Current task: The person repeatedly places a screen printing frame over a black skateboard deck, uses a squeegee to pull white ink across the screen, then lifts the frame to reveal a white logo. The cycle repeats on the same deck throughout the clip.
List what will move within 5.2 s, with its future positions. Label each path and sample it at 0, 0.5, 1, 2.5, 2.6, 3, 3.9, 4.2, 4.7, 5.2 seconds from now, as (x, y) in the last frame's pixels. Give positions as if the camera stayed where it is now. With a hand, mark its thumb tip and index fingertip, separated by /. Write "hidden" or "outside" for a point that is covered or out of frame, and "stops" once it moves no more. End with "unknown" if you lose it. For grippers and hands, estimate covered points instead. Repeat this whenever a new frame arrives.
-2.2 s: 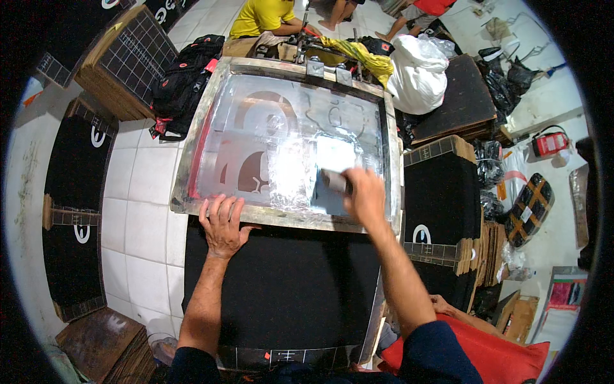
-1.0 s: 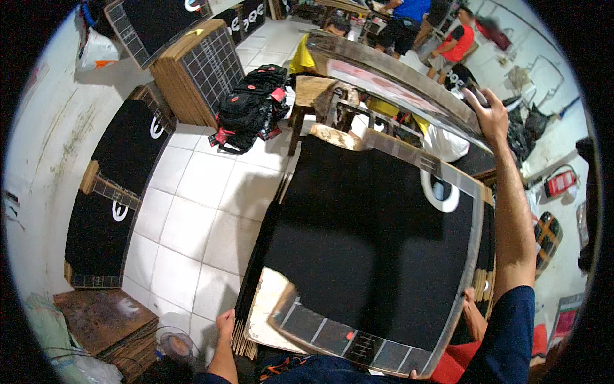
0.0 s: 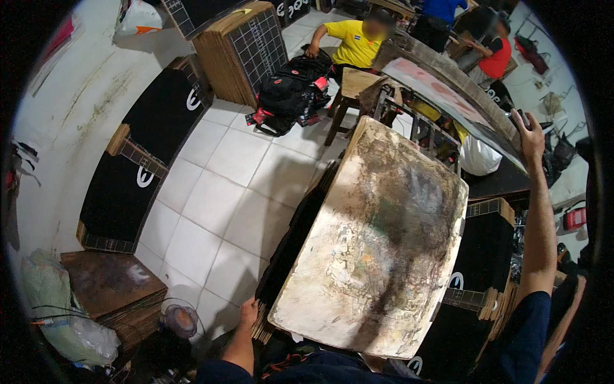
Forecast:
wooden screen printing frame: (451, 94) (453, 93) (456, 86) (459, 98) (460, 96) (457, 97) (470, 89) hidden hidden hidden
small squeegee: (521, 119) (517, 109) (520, 98) hidden hidden hidden hidden hidden hidden hidden
board with black fabric and white logo: (293, 230) (286, 243) (265, 222) (359, 253) (359, 253) (359, 250) (374, 238) (372, 237) (377, 238) (377, 242)
left hand: (259, 299)/(255, 293) (251, 295)/(248, 293) (217, 265)/(213, 271) (278, 294)/(266, 299) (278, 295)/(265, 298) (278, 291)/(257, 285) (406, 196)/(405, 168) (427, 191)/(418, 163) (431, 186)/(429, 162) (442, 248)/(440, 224)
right hand: (514, 112)/(525, 111) (515, 105)/(523, 104) (512, 93)/(517, 89) (511, 96)/(520, 101) (511, 93)/(521, 99) (515, 86)/(525, 89) (516, 72)/(523, 78) unknown

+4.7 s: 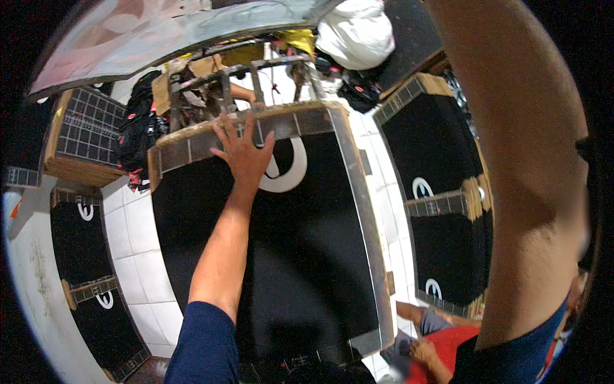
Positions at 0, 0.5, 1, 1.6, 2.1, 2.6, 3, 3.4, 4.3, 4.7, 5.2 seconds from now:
wooden screen printing frame: hidden hidden (235, 162) (235, 162) (235, 162) (234, 162) (233, 161) (237, 159) (223, 164) (220, 162) (175, 60)
small squeegee: hidden hidden (282, 189) (280, 175) (272, 143) (284, 193) (264, 116) (284, 200) (270, 117) (289, 210) outside
board with black fabric and white logo: (269, 240) (266, 253) stops
left hand: (284, 144)/(262, 119) (321, 243)/(302, 209) (199, 244)/(186, 242) (227, 249)/(197, 229) unknown

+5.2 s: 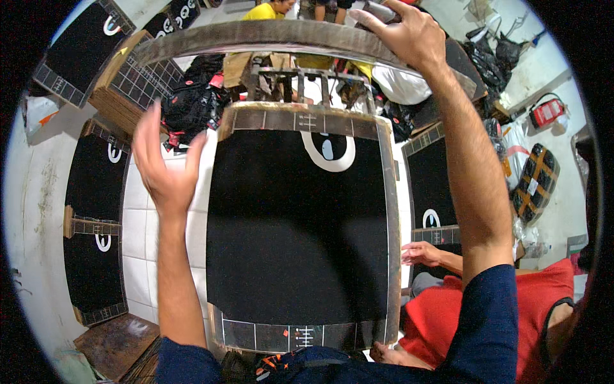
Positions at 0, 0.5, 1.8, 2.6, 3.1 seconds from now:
wooden screen printing frame: (302, 46) (317, 28) (279, 25) (290, 33) (296, 28)
small squeegee: (384, 12) outside outside (387, 1) hidden
board with black fabric and white logo: hidden hidden (79, 289) (290, 239) (298, 235)
left hand: (196, 150)/(161, 124) (225, 320)/(226, 317) unknown
right hand: (359, 27)/(386, 13) outside outside (369, 0)/(396, 4) outside

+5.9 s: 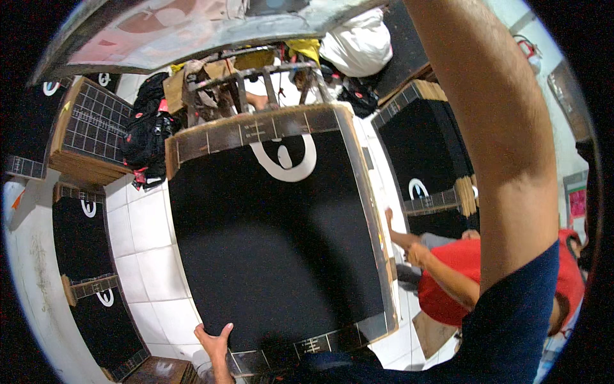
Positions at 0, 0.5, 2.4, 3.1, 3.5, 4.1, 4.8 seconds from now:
wooden screen printing frame: (211, 27) (216, 17) (217, 25) hidden hidden (190, 52) (250, 151)
left hand: (230, 325)/(201, 323) (221, 306)/(184, 302) (305, 145)/(276, 116) (372, 225)/(369, 194) (380, 282)/(385, 252) (325, 225)/(304, 198) (238, 233)/(207, 217)
right hand: outside (405, 232)/(402, 226) (436, 296)/(430, 299) unknown

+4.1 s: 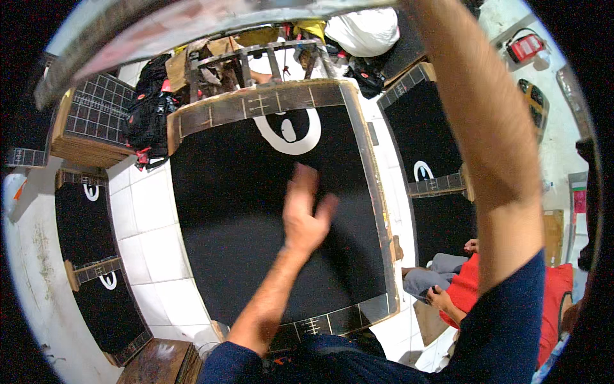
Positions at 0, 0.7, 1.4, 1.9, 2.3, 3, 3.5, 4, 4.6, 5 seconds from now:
wooden screen printing frame: (192, 24) (253, 125) (246, 130) stops
small squeegee: hidden (298, 146) (292, 117) (302, 157) (298, 128) (301, 158) (305, 150) (300, 141) (303, 159) (302, 141)
left hand: (328, 199)/(307, 171) (240, 208)/(208, 191) (245, 213)/(214, 192) (240, 212)/(219, 192) (241, 213)/(221, 195) (239, 212)/(220, 194) (242, 214)/(221, 195) (242, 214)/(222, 197) (241, 214)/(221, 195) (240, 210)/(220, 196)
right hand: outside (300, 153)/(296, 138) (302, 129)/(296, 112) (313, 163)/(304, 153) (299, 138)/(299, 120) (315, 162)/(306, 154) (309, 154)/(304, 141) (311, 136)/(301, 129) (315, 155)/(306, 146) (312, 146)/(305, 135)

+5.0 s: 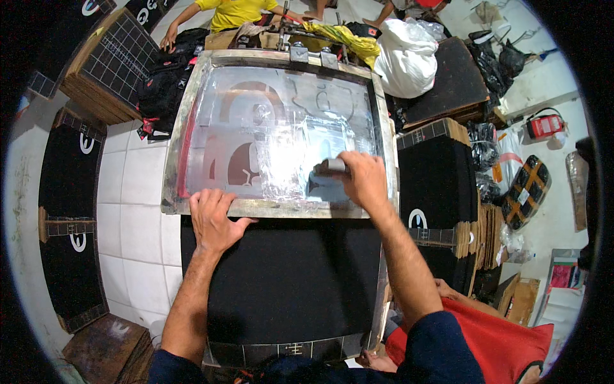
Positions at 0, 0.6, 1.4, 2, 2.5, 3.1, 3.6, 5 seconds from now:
wooden screen printing frame: (281, 132) (283, 133) (321, 57) (317, 0) outside outside outside (281, 2)
small squeegee: (336, 167) (329, 112) (420, 54) (452, 4) outside outside hidden hidden
board with black fabric and white logo: hidden hidden hidden hidden (189, 249) (60, 312) (204, 251) (283, 240)
left hand: (250, 218)/(233, 198) (251, 220)/(233, 201) (194, 123)/(152, 63) (212, 326)/(212, 325) (174, 317)/(174, 315) unknown
right hand: (343, 175)/(341, 162) (328, 125)/(332, 108) (386, 56)/(422, 56) outside/(448, 2) outside outside outside outside

